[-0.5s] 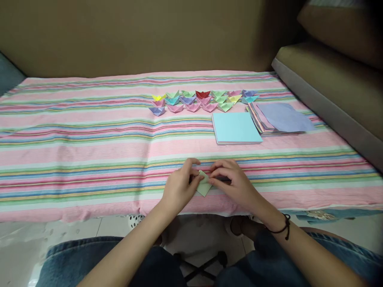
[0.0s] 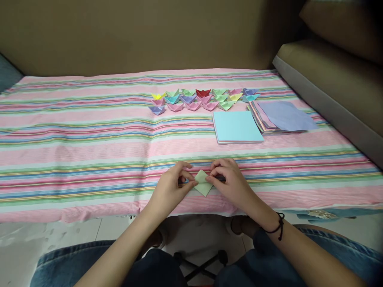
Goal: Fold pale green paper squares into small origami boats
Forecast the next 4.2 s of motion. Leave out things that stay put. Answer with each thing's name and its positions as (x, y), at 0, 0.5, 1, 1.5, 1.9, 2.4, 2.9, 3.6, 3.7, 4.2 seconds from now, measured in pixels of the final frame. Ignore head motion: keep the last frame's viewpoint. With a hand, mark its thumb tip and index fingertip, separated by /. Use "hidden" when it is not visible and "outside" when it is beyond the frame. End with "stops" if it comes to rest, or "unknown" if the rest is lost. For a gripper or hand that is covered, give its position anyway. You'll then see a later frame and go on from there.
left hand: (194, 179)/(193, 169) (193, 181)/(194, 172) (211, 204)/(210, 183) (211, 203)/(205, 180) (211, 202)/(206, 180) (214, 205)/(204, 180) (214, 203)/(208, 180) (199, 183)/(202, 178) (199, 184)/(201, 179) (207, 178)/(195, 160)
right hand: (207, 175)/(210, 181) (207, 175)/(212, 181) (207, 174)/(212, 181) (208, 175)/(217, 177) (208, 174)/(217, 176) (209, 176)/(217, 174) (211, 176)/(208, 175) (208, 181)/(205, 178) (208, 181)/(205, 178) (216, 174)/(214, 172)

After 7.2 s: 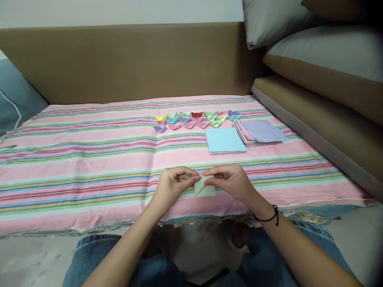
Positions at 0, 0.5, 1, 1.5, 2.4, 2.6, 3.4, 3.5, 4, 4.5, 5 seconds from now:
pale green folded paper: (204, 187) (207, 182) (208, 183) (205, 177) (203, 171) (204, 171) (201, 171) (201, 173) (198, 170) stops
left hand: (201, 177)/(200, 178) (201, 175)/(198, 173) (203, 177)/(197, 167) (199, 174)/(187, 168) (196, 171)/(182, 166) (196, 171)/(183, 167) (205, 181)/(193, 170) (207, 184)/(199, 175) (202, 176)/(196, 169) (200, 174)/(199, 175) (197, 173)/(195, 178)
right hand: (204, 183)/(202, 175) (205, 173)/(207, 166) (208, 171)/(216, 176) (206, 169)/(206, 172) (202, 170)/(202, 176) (202, 172)/(203, 175) (204, 173)/(204, 178) (203, 176)/(205, 181) (209, 172)/(206, 180) (200, 179)/(203, 185) (200, 182)/(205, 189)

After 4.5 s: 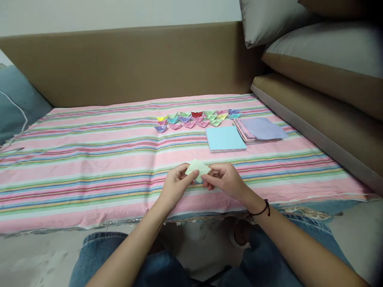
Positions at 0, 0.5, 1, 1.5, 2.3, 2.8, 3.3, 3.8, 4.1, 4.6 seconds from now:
pale green folded paper: (198, 170) (200, 167) (198, 167) (204, 172) (200, 170) (199, 170) (199, 175) (200, 180) stops
left hand: (200, 171)/(199, 172) (197, 170)/(195, 175) (199, 175)/(196, 177) (199, 177)/(202, 169) (204, 180)/(205, 175) (204, 177)/(205, 173) (201, 180)/(203, 173) (201, 176)/(201, 175) stops
right hand: (201, 176)/(204, 182) (200, 179)/(206, 185) (203, 177)/(203, 176) (212, 175)/(208, 170) (210, 175)/(208, 174) (209, 175)/(210, 175) (206, 177)/(207, 180) (208, 175)/(209, 174) (208, 175)/(209, 174) (206, 175)/(209, 165)

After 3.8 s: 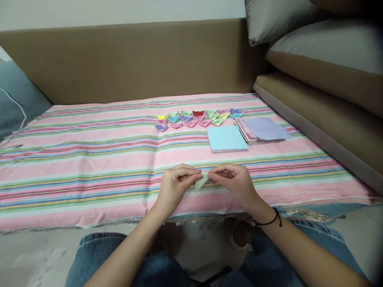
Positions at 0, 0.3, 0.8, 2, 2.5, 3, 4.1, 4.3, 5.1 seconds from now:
pale green folded paper: (201, 181) (202, 181) (203, 181) (202, 178) (201, 181) (198, 188) (198, 166) (200, 164) (198, 170)
left hand: (202, 177)/(202, 176) (203, 175)/(202, 176) (204, 175)/(203, 176) (203, 174)/(202, 173) (201, 174)/(202, 175) (203, 180)/(200, 176) (205, 170)/(188, 157) (201, 168)/(189, 156) (201, 175)/(186, 161)
right hand: (209, 176)/(211, 175) (209, 176)/(210, 175) (208, 176)/(211, 165) (211, 171)/(211, 163) (207, 175)/(206, 172) (203, 183)/(202, 187) (206, 167)/(206, 173) (207, 166)/(206, 170) (203, 173)/(204, 177)

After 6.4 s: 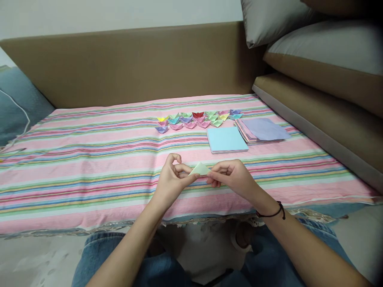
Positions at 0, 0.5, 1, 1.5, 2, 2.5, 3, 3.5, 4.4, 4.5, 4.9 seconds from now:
pale green folded paper: (200, 169) (203, 166) (200, 182) (202, 174) (201, 167) (199, 170) (204, 170) (206, 169) (203, 169) stops
left hand: (201, 174)/(181, 163) (198, 169)/(182, 161) (206, 182)/(197, 185) (201, 171)/(199, 171) (205, 174)/(199, 166) (199, 173)/(201, 167) (202, 173)/(205, 163) (203, 175)/(204, 165) (201, 173)/(201, 170) stops
right hand: (207, 173)/(208, 179) (212, 170)/(213, 176) (207, 178)/(209, 184) (208, 169)/(205, 170) (203, 171)/(201, 163) (205, 172)/(198, 167) (208, 168)/(203, 164) (211, 165)/(213, 164) (206, 175)/(205, 167) stops

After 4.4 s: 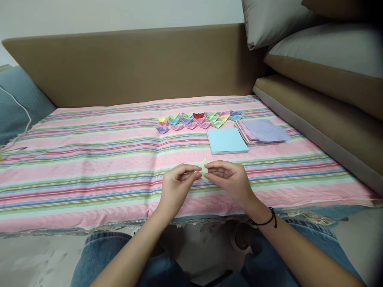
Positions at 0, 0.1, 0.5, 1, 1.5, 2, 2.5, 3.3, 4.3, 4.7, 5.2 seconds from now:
right hand: (206, 176)/(206, 168) (206, 176)/(205, 168) (205, 176)/(205, 168) (206, 172)/(203, 168) (205, 175)/(203, 164) (204, 176)/(201, 173) (204, 175)/(202, 180) (203, 176)/(199, 178) (204, 179)/(202, 178) (206, 175)/(201, 173) (207, 172)/(204, 169)

